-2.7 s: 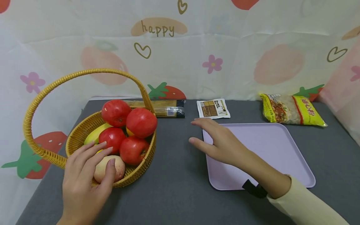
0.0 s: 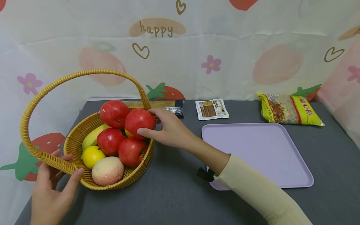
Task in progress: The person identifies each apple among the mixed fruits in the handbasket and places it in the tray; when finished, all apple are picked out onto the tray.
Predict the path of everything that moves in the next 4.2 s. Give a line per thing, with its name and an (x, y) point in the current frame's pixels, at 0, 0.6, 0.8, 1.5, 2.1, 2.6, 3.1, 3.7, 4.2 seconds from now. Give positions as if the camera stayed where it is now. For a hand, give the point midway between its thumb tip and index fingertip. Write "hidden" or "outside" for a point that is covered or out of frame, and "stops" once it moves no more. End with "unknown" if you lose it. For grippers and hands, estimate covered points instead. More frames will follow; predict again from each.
red apple: (139, 123) (137, 127) (136, 128) (132, 131) (142, 130) (152, 129) (163, 127) (177, 125) (191, 125)
right hand: (143, 122) (136, 126) (133, 125) (131, 132) (140, 134) (149, 133) (159, 131) (173, 128) (187, 128)

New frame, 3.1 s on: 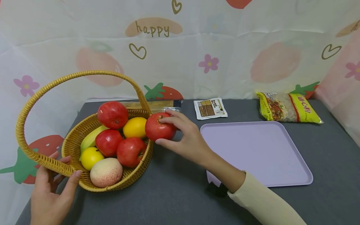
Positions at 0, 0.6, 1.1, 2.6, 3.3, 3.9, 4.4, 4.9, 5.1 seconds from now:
red apple: (161, 128) (175, 125) (189, 125) (214, 128) stops
right hand: (157, 131) (171, 128) (185, 128) (210, 130) (208, 130) (190, 125) (158, 130) (134, 126) (122, 120)

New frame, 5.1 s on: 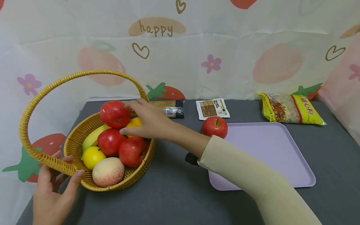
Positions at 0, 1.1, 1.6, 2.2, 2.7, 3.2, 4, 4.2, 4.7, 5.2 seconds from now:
red apple: (115, 114) (114, 115) (113, 115) (115, 119) (118, 123) (121, 127) (129, 132) (134, 131) (149, 130) (169, 128)
right hand: (124, 120) (113, 102) (114, 109) (117, 119) (121, 125) (125, 129) (133, 136) (137, 136) (151, 135) (170, 133)

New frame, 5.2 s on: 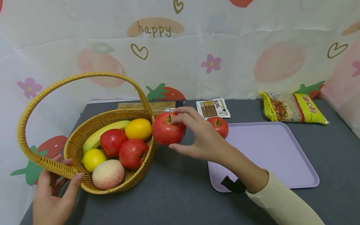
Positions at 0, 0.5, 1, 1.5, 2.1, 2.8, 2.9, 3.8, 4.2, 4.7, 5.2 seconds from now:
red apple: (169, 129) (186, 126) (206, 123) (225, 120) (240, 121) (243, 126) (243, 126) (241, 128) stops
right hand: (170, 134) (185, 132) (204, 129) (222, 126) (235, 126) (236, 128) (236, 128) (234, 132) (226, 126) (186, 132) (142, 147)

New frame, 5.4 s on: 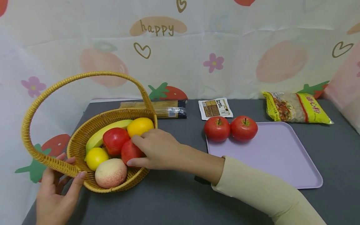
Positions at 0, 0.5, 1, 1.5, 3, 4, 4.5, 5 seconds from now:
red apple: (135, 153) (134, 153) (131, 151) (121, 148) (120, 155) (138, 153) (153, 149) (173, 143)
right hand: (135, 152) (130, 152) (128, 148) (122, 146) (122, 150) (140, 149) (154, 145) (174, 140)

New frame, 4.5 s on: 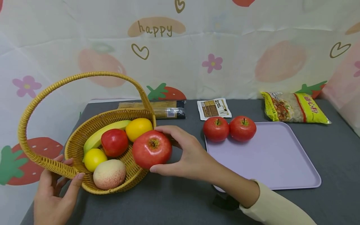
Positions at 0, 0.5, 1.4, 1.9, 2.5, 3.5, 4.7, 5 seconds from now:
red apple: (152, 150) (172, 143) (210, 132) (232, 126) (265, 114) (269, 124) stops
right hand: (153, 146) (172, 140) (208, 130) (229, 125) (259, 112) (262, 119) (246, 113) (222, 116)

